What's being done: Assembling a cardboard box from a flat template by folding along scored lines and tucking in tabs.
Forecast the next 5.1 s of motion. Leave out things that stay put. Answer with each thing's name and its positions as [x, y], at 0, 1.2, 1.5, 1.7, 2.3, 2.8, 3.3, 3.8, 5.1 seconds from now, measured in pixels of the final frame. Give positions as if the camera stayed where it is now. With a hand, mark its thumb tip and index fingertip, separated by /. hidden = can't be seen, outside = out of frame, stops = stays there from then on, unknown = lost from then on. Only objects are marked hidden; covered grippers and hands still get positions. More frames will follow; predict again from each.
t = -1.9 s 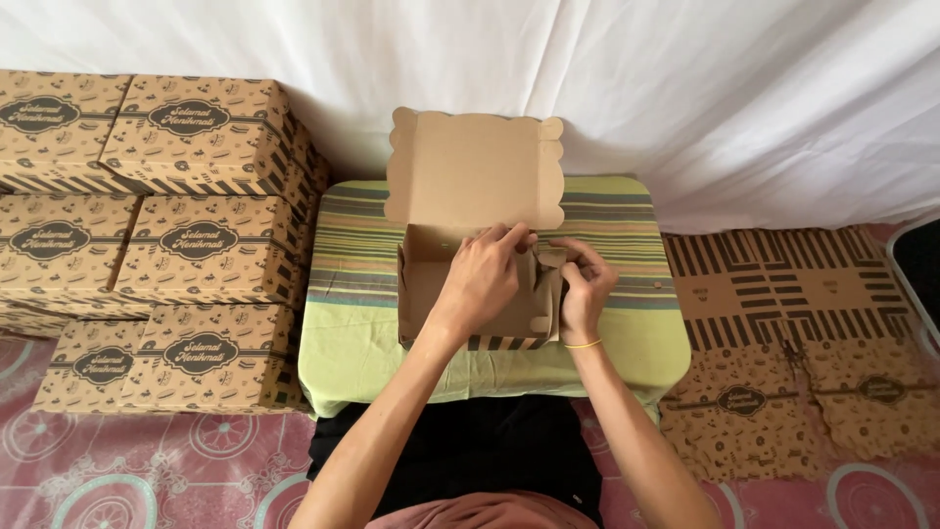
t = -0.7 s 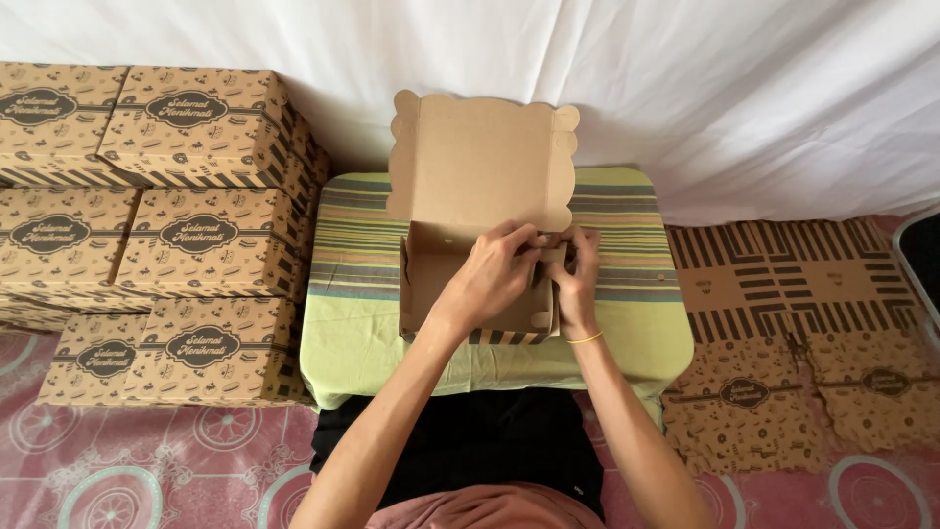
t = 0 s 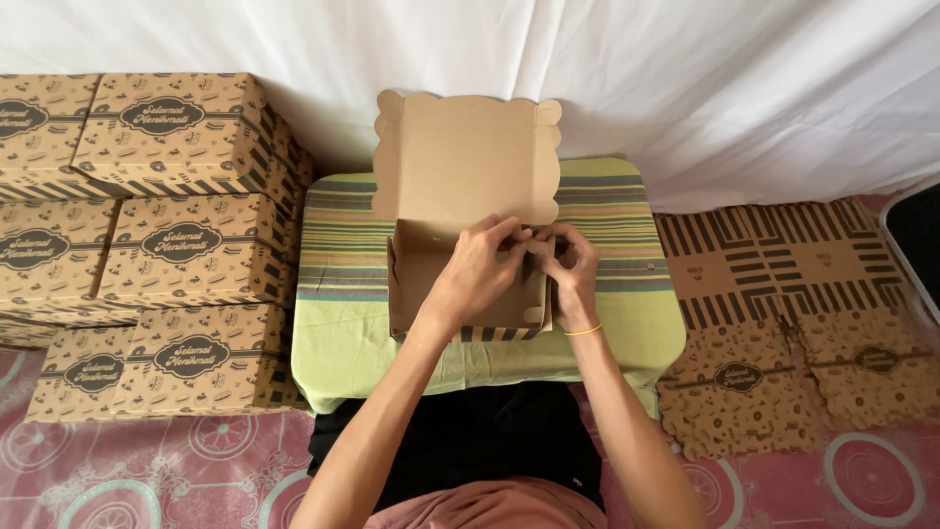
brown cardboard box with scalloped lid: [468, 222] [471, 221] [470, 222] [473, 222] [467, 219] [467, 217] [466, 214] [467, 211] [472, 186]
left hand: [526, 246]/[524, 246] [528, 251]/[529, 244] [530, 258]/[531, 249] [519, 247]/[535, 242] [521, 234]/[509, 198] [514, 232]/[518, 201] [516, 242]/[522, 226] [489, 229]/[485, 220] [412, 203]/[409, 190]
right hand: [532, 254]/[535, 242] [527, 251]/[537, 242] [533, 246]/[538, 241] [529, 244]/[537, 242] [536, 238]/[543, 214] [544, 235]/[536, 219] [530, 236]/[528, 234] [528, 233]/[529, 234] [522, 206]/[542, 170]

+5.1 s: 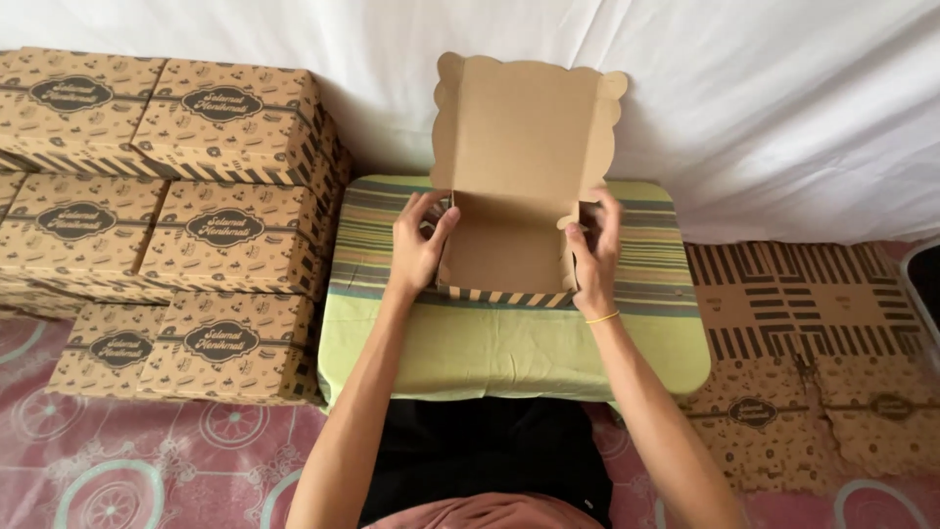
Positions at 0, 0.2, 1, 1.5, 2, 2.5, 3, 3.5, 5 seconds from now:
left hand: [456, 207]/[453, 194] [450, 206]/[449, 194] [445, 205]/[438, 197] [444, 217]/[431, 190] [446, 212]/[439, 202] [445, 215]/[438, 204] [446, 216]/[441, 203] [427, 207]/[430, 198] [443, 213]/[428, 205]
right hand: [565, 222]/[588, 189] [607, 210]/[630, 189] [462, 203]/[447, 186] [460, 209]/[441, 187] [461, 206]/[453, 199] [457, 206]/[449, 201] [457, 218]/[445, 205] [462, 224]/[447, 208] [448, 254]/[450, 221]

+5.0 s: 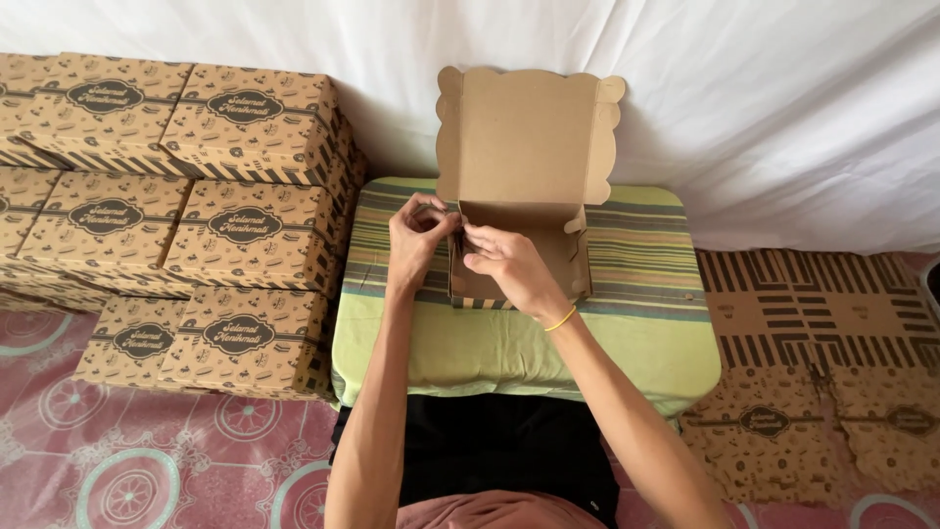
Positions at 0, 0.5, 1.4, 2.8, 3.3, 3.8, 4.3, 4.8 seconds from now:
brown cardboard box with scalloped lid: [523, 198] [520, 201] [518, 199] [511, 200] [503, 203] [474, 161] [527, 222] [520, 231]
left hand: [459, 218]/[445, 210] [456, 219]/[444, 213] [461, 222]/[453, 207] [459, 229]/[460, 207] [440, 214]/[446, 199] [426, 241]/[434, 225] [380, 195]/[430, 187] [440, 207]/[441, 203]
right hand: [464, 258]/[466, 226] [478, 248]/[463, 218] [469, 220]/[464, 233] [470, 232]/[464, 238] [423, 261]/[448, 257] [493, 253]/[479, 252] [599, 204]/[592, 208] [584, 267]/[590, 247]

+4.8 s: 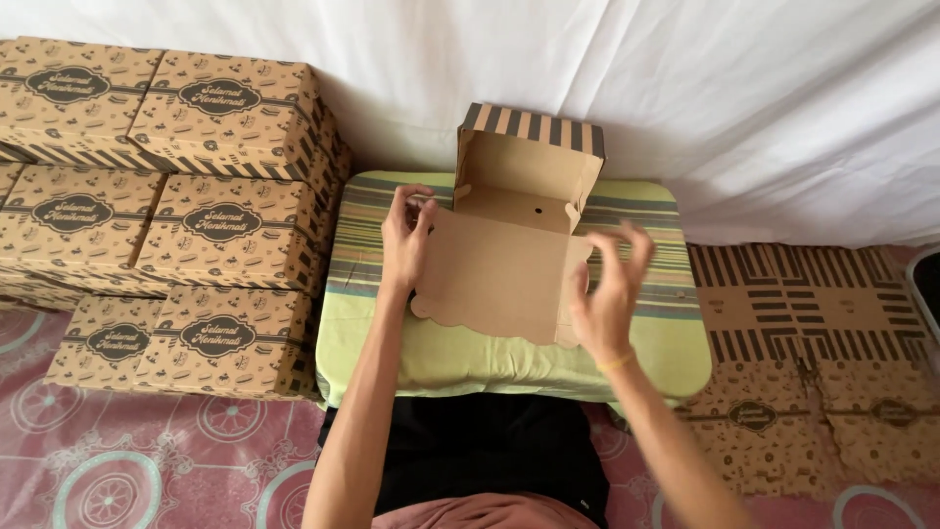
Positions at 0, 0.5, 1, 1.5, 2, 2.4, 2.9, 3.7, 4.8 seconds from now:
left hand: [429, 199]/[431, 195] [466, 299]/[464, 269] [444, 351]/[468, 298] [449, 333]/[448, 313] [451, 333]/[449, 303] [454, 325]/[449, 293] [455, 340]/[448, 296] [452, 333]/[449, 300] [462, 301]/[458, 297]
right hand: [577, 260]/[582, 240] [568, 308]/[562, 288] [573, 343]/[557, 296] [573, 336]/[559, 299] [567, 330]/[555, 293] [563, 329]/[552, 298] [581, 320]/[571, 288] [558, 334]/[560, 303] [580, 297]/[577, 294]

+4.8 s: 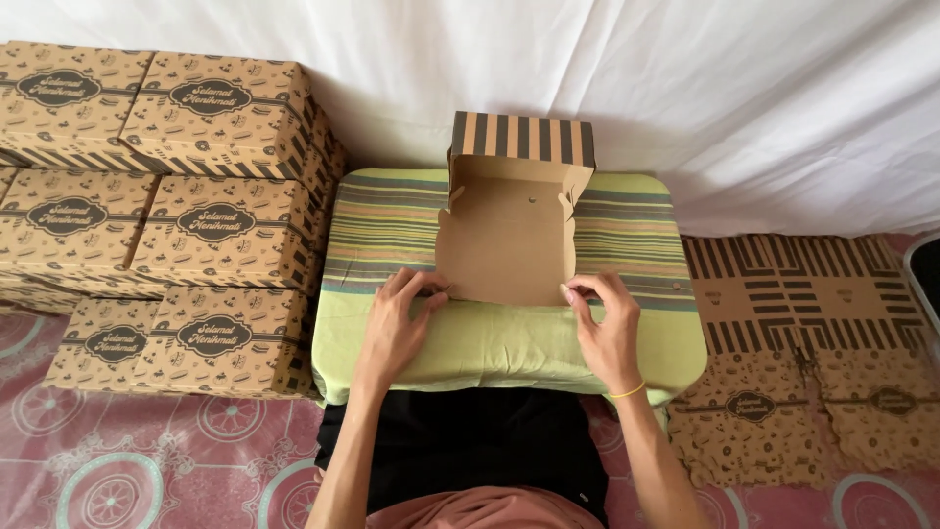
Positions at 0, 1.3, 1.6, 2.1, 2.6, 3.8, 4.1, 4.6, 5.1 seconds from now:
left hand: [450, 296]/[447, 292] [435, 271]/[420, 238] [437, 276]/[421, 235] [444, 279]/[417, 232] [446, 276]/[432, 242] [438, 279]/[436, 251] [440, 283]/[443, 252] [451, 287]/[455, 251] [567, 305]/[560, 292]
right hand: [568, 289]/[564, 286] [455, 293]/[445, 280] [454, 296]/[433, 276] [453, 294]/[432, 274] [457, 296]/[437, 280] [549, 291]/[543, 279] [552, 296]/[557, 274] [565, 295]/[560, 283] [575, 295]/[586, 263]

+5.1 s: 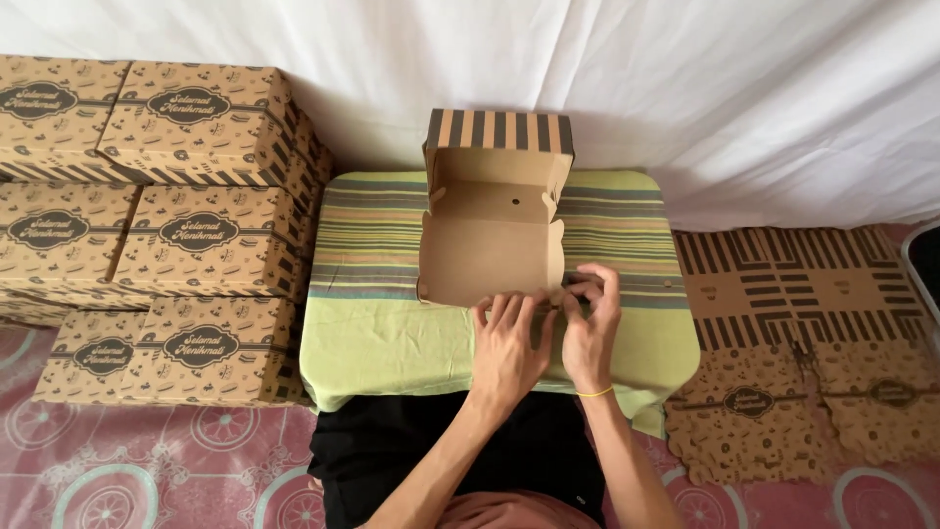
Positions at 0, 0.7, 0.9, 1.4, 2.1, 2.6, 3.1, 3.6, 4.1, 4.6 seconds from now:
brown cardboard box with scalloped lid: [495, 210] [493, 207] [492, 207] [491, 207] [491, 208] [494, 208] [492, 208] [494, 208] [511, 215] [536, 217]
left hand: [557, 310]/[550, 297] [553, 307]/[546, 292] [551, 307]/[546, 294] [553, 303]/[537, 299] [550, 308]/[540, 298] [553, 309]/[549, 309] [524, 296]/[527, 262] [520, 287]/[533, 265] [470, 333]/[462, 303] [547, 333]/[566, 297]
right hand: [566, 300]/[575, 268] [551, 304]/[547, 290] [552, 307]/[546, 293] [548, 310]/[545, 295] [549, 307]/[544, 295] [545, 308]/[548, 286] [540, 297]/[542, 283] [539, 298]/[541, 302] [556, 299]/[574, 264] [541, 292]/[611, 261]

